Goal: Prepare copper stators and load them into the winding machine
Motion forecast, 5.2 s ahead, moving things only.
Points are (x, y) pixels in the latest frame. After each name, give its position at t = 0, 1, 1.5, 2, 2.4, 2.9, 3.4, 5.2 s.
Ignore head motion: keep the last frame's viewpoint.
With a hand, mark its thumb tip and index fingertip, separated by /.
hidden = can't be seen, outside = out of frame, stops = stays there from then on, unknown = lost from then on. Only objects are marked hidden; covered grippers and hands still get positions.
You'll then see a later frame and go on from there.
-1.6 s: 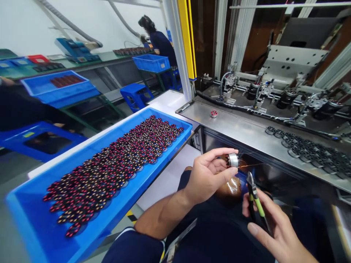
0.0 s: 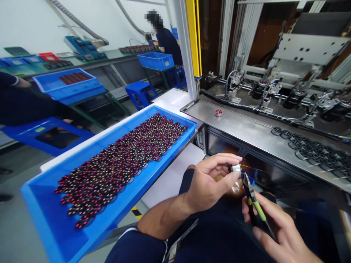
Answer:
green and black wire cutters: (252, 199) (254, 197) (253, 199) (261, 194) (266, 204) (259, 204) (259, 202) (245, 126)
stator with copper windings: (235, 171) (238, 178) (238, 179) (238, 175) (239, 176) (239, 175) (239, 175) (200, 169)
left hand: (241, 176)/(241, 164) (241, 188)/(246, 174) (240, 188)/(246, 176) (241, 188)/(238, 166) (238, 185)/(243, 175) (238, 184)/(245, 173) (236, 184)/(242, 172) (192, 182)/(197, 153)
right hand: (255, 225)/(250, 191) (255, 216)/(250, 186) (257, 218)/(248, 189) (261, 213)/(254, 185) (269, 232)/(257, 198) (269, 237)/(259, 201) (266, 235)/(254, 197) (244, 131)/(247, 126)

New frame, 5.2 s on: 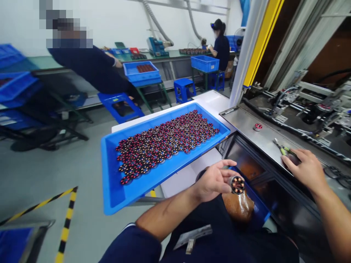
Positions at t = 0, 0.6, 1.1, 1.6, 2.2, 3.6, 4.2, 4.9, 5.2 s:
stator with copper windings: (237, 185) (179, 156) hidden hidden hidden hidden hidden hidden hidden
stator with red windings: (258, 127) (258, 127) (258, 127) (254, 127) (283, 195) (291, 222) (287, 206) (284, 211) (289, 229)
left hand: (230, 195)/(234, 165) (181, 161)/(183, 152) (195, 142)/(195, 130) (265, 125)/(264, 122) (285, 207)/(308, 187) (299, 248)/(314, 204) (304, 236)/(298, 199) (301, 242)/(304, 210) (301, 248)/(314, 228)

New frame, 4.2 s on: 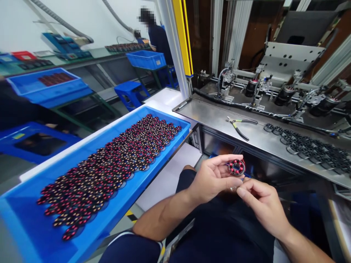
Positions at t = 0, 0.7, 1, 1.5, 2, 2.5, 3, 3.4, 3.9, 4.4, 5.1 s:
stator with red windings: (236, 167) (235, 173) (238, 185) (238, 184) (233, 178) (236, 182) (236, 188) (238, 187) (245, 196) (249, 189) (248, 182)
left hand: (245, 184)/(241, 159) (243, 190)/(242, 165) (245, 194)/(245, 175) (244, 194)/(245, 176) (242, 194)/(238, 169) (242, 196)/(244, 175) (242, 212)/(243, 182) (245, 200)/(248, 180) (253, 219)/(253, 189) (259, 215)/(254, 180) (245, 192)/(249, 178)
right hand: (239, 188)/(242, 198) (249, 182)/(250, 191) (249, 183)/(249, 190) (249, 179)/(249, 184) (244, 190)/(245, 181) (250, 185)/(250, 195) (249, 198)/(248, 198) (250, 206)/(249, 211) (252, 218)/(252, 201) (263, 197)/(259, 201) (260, 186)/(257, 190)

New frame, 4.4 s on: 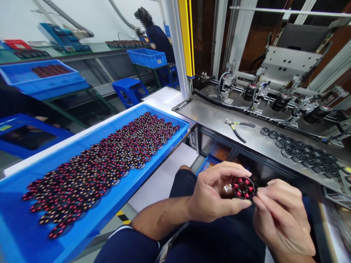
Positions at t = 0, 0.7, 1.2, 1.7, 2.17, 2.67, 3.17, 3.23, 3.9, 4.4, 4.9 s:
stator with red windings: (244, 188) (243, 181) (242, 183) (245, 192) (241, 185) (240, 186) (244, 195) (245, 195) (243, 190) (238, 193) (231, 196)
left hand: (253, 211)/(249, 178) (240, 189)/(244, 177) (234, 193)/(241, 185) (242, 198)/(243, 187) (248, 207)/(240, 179) (243, 203)/(245, 180) (238, 195)/(246, 192) (242, 199)/(246, 193) (239, 215)/(237, 176) (231, 195)/(245, 210) (226, 177)/(244, 210)
right hand: (257, 196)/(253, 199) (255, 185)/(252, 188) (255, 186)/(252, 190) (260, 196)/(255, 197) (251, 180)/(249, 192) (247, 178)/(245, 196) (256, 197)/(253, 198) (258, 199)/(255, 201) (260, 195)/(256, 199) unknown

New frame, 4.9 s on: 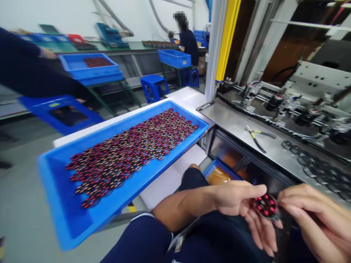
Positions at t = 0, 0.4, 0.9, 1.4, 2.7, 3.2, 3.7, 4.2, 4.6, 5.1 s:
stator with red windings: (267, 206) (276, 197) (277, 189) (278, 189) (273, 190) (269, 182) (264, 182) (263, 197) (269, 196) (264, 188)
left hand: (265, 186)/(279, 222) (267, 193)/(265, 172) (283, 211)/(279, 183) (281, 204)/(272, 182) (284, 214)/(280, 184) (265, 184)/(278, 176) (259, 183)/(272, 176) (258, 202)/(280, 194) (263, 202)/(283, 194) (263, 195)/(276, 184)
right hand: (289, 210)/(284, 210) (298, 193)/(295, 207) (302, 193)/(301, 206) (299, 193)/(297, 203) (272, 200)/(289, 188) (292, 205)/(304, 196) (273, 192)/(272, 188) (276, 196)/(275, 196) (283, 222)/(291, 208) (277, 209)/(283, 202)

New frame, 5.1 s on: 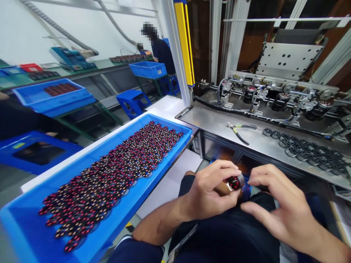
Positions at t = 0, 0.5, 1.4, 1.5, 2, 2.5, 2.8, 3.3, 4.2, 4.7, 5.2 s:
green and black wire cutters: (237, 129) (237, 129) (236, 130) (237, 131) (260, 134) (248, 201) (242, 198) (245, 199) (245, 199) (245, 198) (247, 202)
stator with red windings: (236, 182) (238, 187) (209, 161) (211, 162) (216, 166) (231, 170) (227, 170) (226, 172) (228, 176) (230, 180) (232, 186)
left hand: (238, 188)/(244, 176) (243, 207)/(243, 180) (212, 175)/(205, 157) (215, 176)/(213, 163) (220, 179)/(221, 168) (234, 181)/(236, 171) (231, 182)/(233, 172) (230, 185)/(233, 175) (232, 191)/(235, 178) (234, 196)/(237, 183) (239, 204)/(237, 178)
right hand: (248, 199)/(252, 192) (253, 188)/(252, 195) (236, 137)/(238, 127) (238, 137)/(239, 129) (262, 133)/(251, 134) (244, 221)/(245, 192) (239, 217)/(238, 189) (244, 215)/(241, 190) (246, 213)/(242, 187) stops

